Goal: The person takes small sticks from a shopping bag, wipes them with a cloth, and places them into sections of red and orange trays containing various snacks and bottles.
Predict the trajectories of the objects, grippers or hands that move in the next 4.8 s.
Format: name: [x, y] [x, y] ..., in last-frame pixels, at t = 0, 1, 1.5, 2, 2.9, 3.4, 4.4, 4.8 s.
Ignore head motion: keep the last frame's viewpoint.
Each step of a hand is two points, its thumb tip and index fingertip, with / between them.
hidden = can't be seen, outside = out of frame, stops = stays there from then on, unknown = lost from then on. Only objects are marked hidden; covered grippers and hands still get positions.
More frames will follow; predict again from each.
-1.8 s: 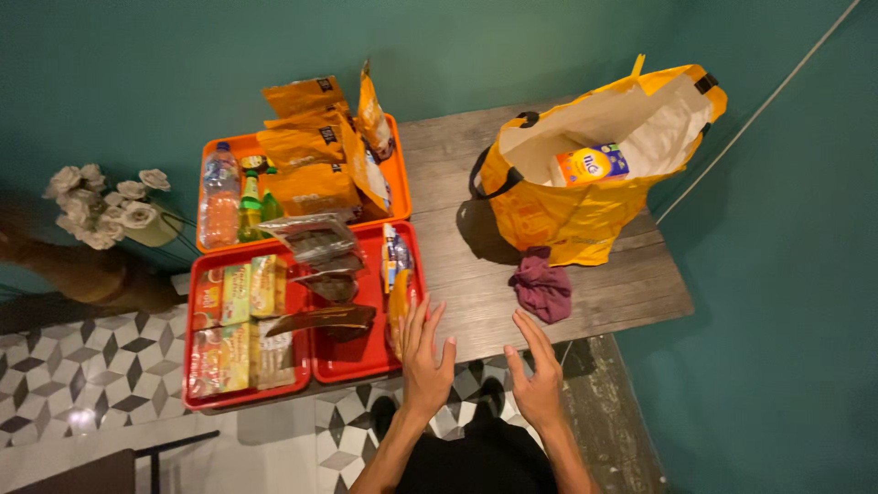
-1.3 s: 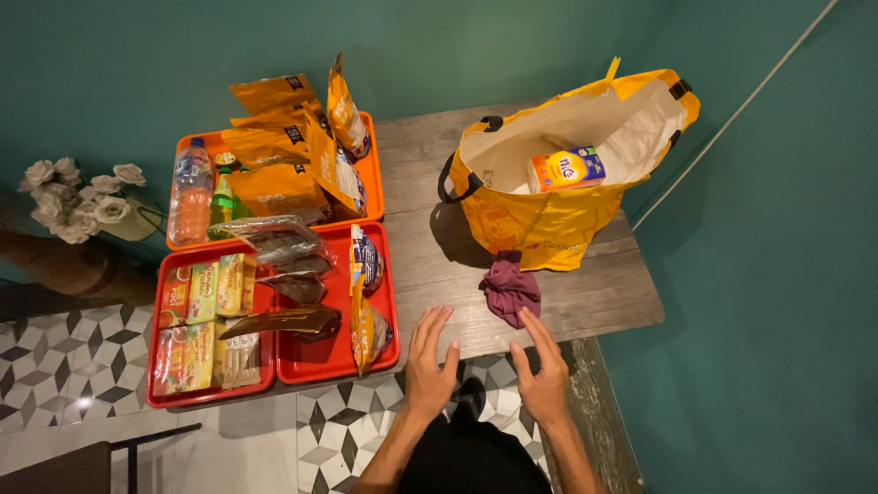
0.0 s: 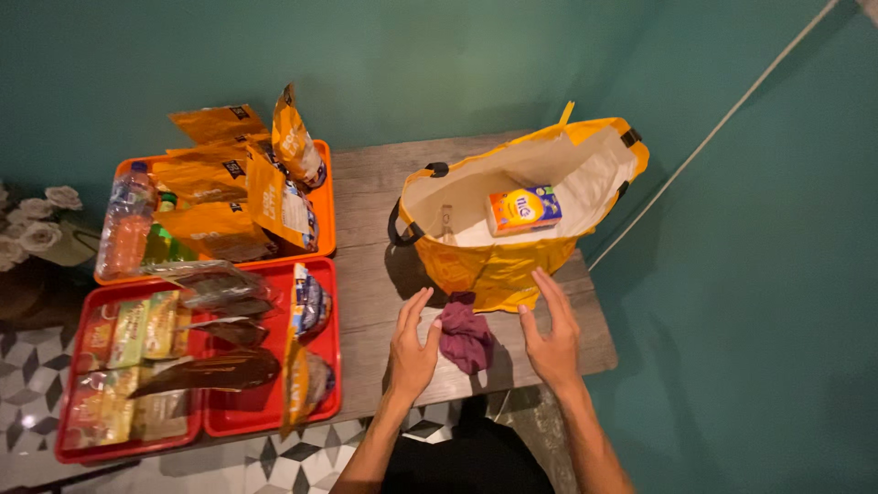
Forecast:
yellow shopping bag: [516, 213] [524, 214] [527, 209] [534, 206] stops
white and beige stick sachet: hidden [482, 259] [482, 259] [474, 262] [492, 251] [502, 244] [499, 260] [471, 269]
left hand: [438, 321]/[429, 290] [467, 281]/[417, 250] [463, 289]/[434, 246] [471, 275]/[418, 242] [509, 277]/[512, 250] [497, 273]/[498, 247] [481, 252]/[489, 240] [455, 263]/[463, 255]
right hand: [523, 306]/[535, 273] [544, 306]/[539, 301] [460, 238]/[457, 241] [462, 268]/[462, 267] [464, 286]/[466, 282] [491, 243]/[485, 241] [521, 219]/[512, 219] [462, 324]/[462, 308]

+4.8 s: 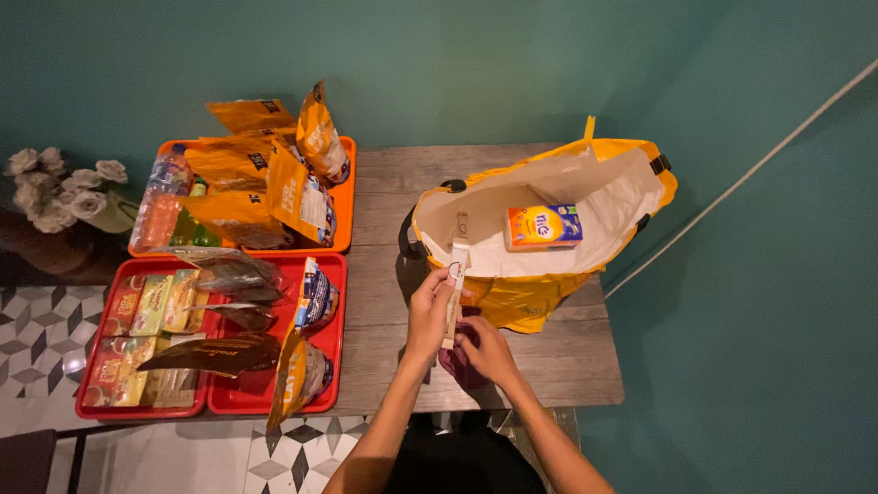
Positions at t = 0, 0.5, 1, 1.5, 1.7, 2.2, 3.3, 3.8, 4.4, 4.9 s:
white and beige stick sachet: [454, 296] [455, 309] [466, 310] [474, 315] [479, 317] [476, 330] [478, 359] [490, 366] stops
purple cloth: [460, 357] [476, 363] [506, 336] [509, 324] [504, 327] [494, 337] [506, 345] [520, 348] stops
left hand: [451, 280]/[462, 271] [455, 288]/[463, 278] [469, 290]/[473, 283] [476, 297]/[474, 274] [480, 304]/[481, 277] [476, 311]/[479, 279] [476, 329]/[491, 296] [483, 330]/[499, 297] [482, 332]/[496, 297] [481, 315]/[495, 295]
right hand: [460, 337]/[462, 320] [491, 375]/[494, 352] [529, 326]/[528, 310] [511, 320]/[525, 282] [507, 320]/[514, 283] [497, 337]/[495, 292] [503, 350]/[493, 326] [507, 357]/[498, 331] [513, 356]/[502, 329] [509, 369]/[496, 342]

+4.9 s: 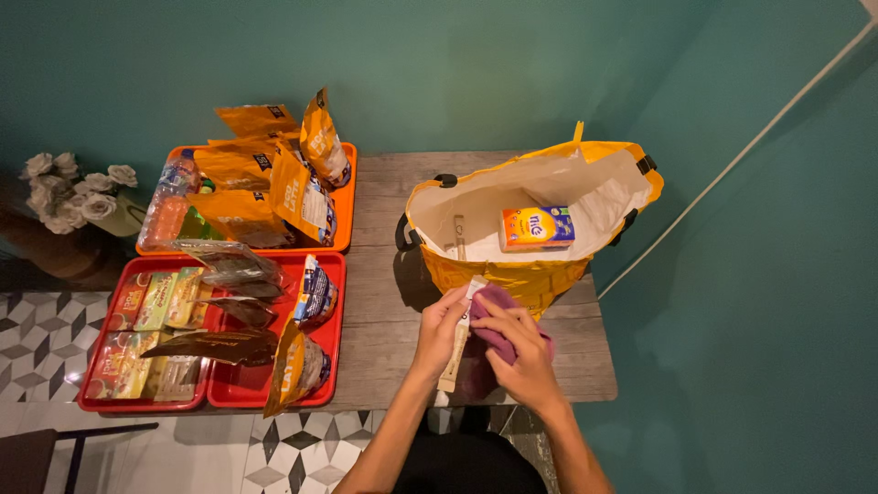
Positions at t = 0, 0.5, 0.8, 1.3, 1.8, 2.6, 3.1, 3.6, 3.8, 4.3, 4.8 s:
white and beige stick sachet: [461, 335] [458, 336] [457, 336] [457, 331] [462, 321] [460, 314] [453, 307] [452, 310] [456, 311] [454, 306] [447, 301]
purple cloth: [497, 329] [491, 334] [489, 332] [481, 322] [482, 306] [481, 299] [470, 313] [475, 305] [480, 298] [475, 298] [464, 314]
left hand: [464, 302]/[478, 284] [460, 299]/[476, 286] [459, 296]/[477, 284] [447, 291]/[469, 276] [449, 283]/[472, 262] [449, 279]/[473, 253] [445, 269]/[457, 241] [455, 279]/[462, 247] [458, 279]/[465, 247] [449, 270]/[461, 243] [444, 262]/[449, 234]
right hand: [490, 352]/[477, 324] [488, 352]/[477, 324] [486, 350]/[473, 323] [474, 347]/[459, 317] [477, 330]/[463, 301] [479, 316]/[464, 287] [469, 325]/[454, 297] [476, 318]/[462, 290] [479, 315]/[465, 285] [476, 318]/[463, 288] [468, 327]/[452, 299]

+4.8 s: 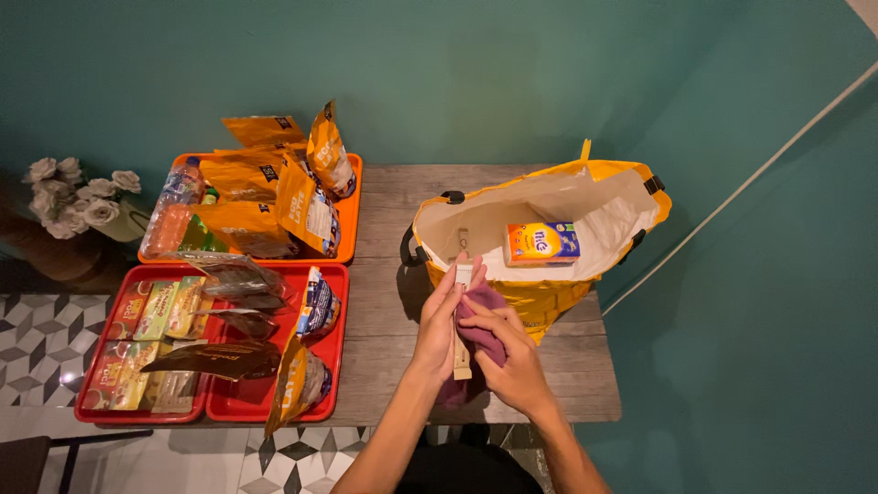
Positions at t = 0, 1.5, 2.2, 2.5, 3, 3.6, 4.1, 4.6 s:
white and beige stick sachet: [461, 322] [458, 322] [453, 322] [456, 320] [449, 308] [441, 293] stops
purple cloth: [479, 338] [475, 347] [471, 360] [479, 345] [469, 349] [466, 356] [465, 363] [466, 365]
left hand: [459, 284]/[464, 254] [454, 283]/[461, 254] [445, 282]/[452, 256] [448, 280]/[457, 254] [438, 266]/[442, 237] [428, 253]/[431, 225] stops
right hand: [482, 351]/[467, 322] [481, 366]/[463, 339] [483, 370]/[465, 344] [485, 360]/[469, 333] [480, 356]/[462, 328] [479, 369]/[461, 341] [477, 377]/[459, 351] [477, 383]/[458, 356]

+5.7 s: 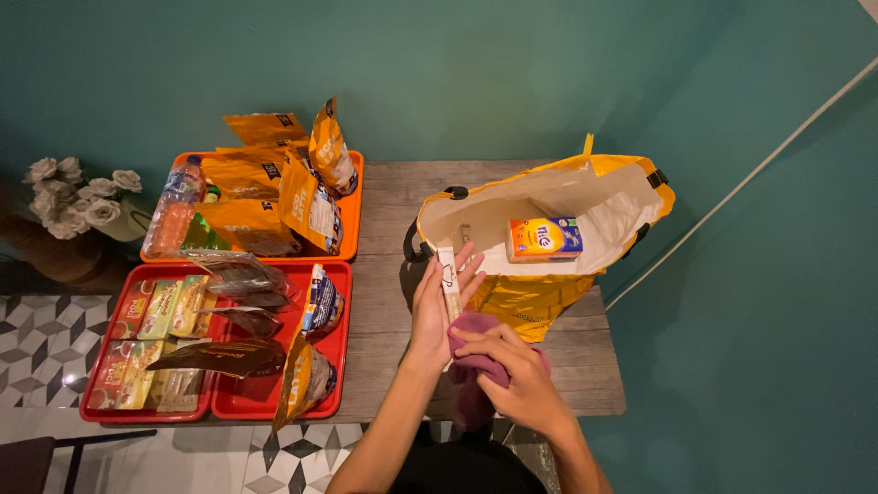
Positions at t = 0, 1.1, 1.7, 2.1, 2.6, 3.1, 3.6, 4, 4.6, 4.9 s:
white and beige stick sachet: [453, 303] [470, 325] [475, 335] [472, 339] [470, 337] [459, 323] [462, 322] [456, 318] stops
purple cloth: [480, 360] [488, 336] [496, 321] [495, 320] [494, 322] [480, 363] [486, 348] [483, 376] [480, 366] [485, 380]
left hand: [437, 263]/[452, 242] [455, 277]/[481, 261] [464, 292]/[494, 275] [461, 292]/[488, 275] [464, 295]/[486, 273] [450, 282]/[464, 256] [453, 280]/[467, 255] [448, 279]/[463, 253] [450, 277]/[462, 252] [440, 275]/[452, 251]
right hand: [484, 377]/[462, 352] [494, 349]/[472, 322] [500, 338]/[482, 312] [498, 337]/[480, 309] [495, 342]/[478, 314] [490, 378]/[467, 353] [492, 370]/[471, 343] [489, 381]/[467, 360] [484, 387]/[462, 365] [489, 402]/[467, 381]

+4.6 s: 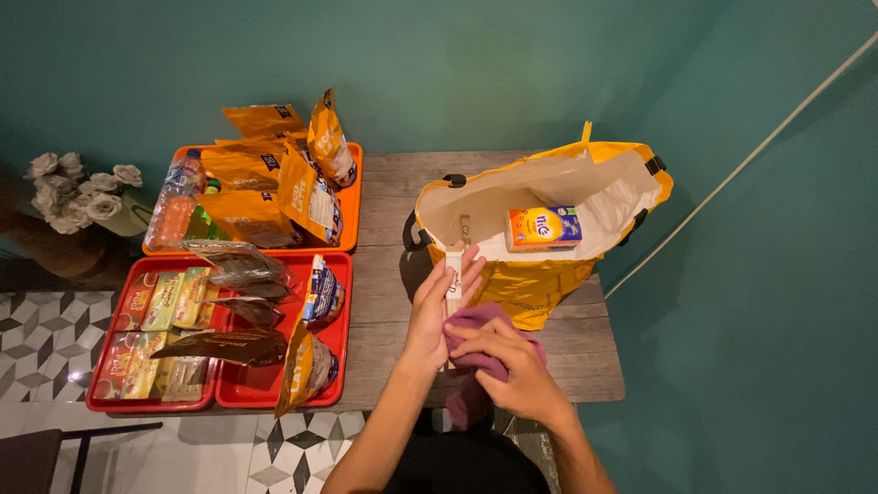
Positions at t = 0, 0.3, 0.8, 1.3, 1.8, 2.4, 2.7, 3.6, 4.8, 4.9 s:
white and beige stick sachet: [453, 309] [450, 306] [444, 301] [442, 300] [446, 303] [450, 312] [450, 312] [473, 327] [461, 301] [462, 302]
purple cloth: [479, 355] [484, 369] [480, 373] [478, 373] [477, 378] [475, 376] [474, 378] [503, 321] [483, 337] [484, 336]
left hand: [449, 268]/[462, 243] [439, 266]/[452, 242] [432, 262]/[444, 238] [427, 261]/[440, 236] [429, 264]/[441, 240] [437, 270]/[456, 248] [435, 270]/[455, 250] [473, 287]/[483, 290] [459, 263]/[468, 268] [461, 264]/[469, 271]
right hand: [482, 376]/[460, 355] [488, 391]/[466, 370] [492, 389]/[470, 367] [494, 385]/[472, 366] [505, 387]/[477, 365] [502, 378]/[477, 359] [501, 370]/[482, 344] [506, 324]/[498, 292] [485, 337]/[476, 309] [488, 333]/[479, 306]

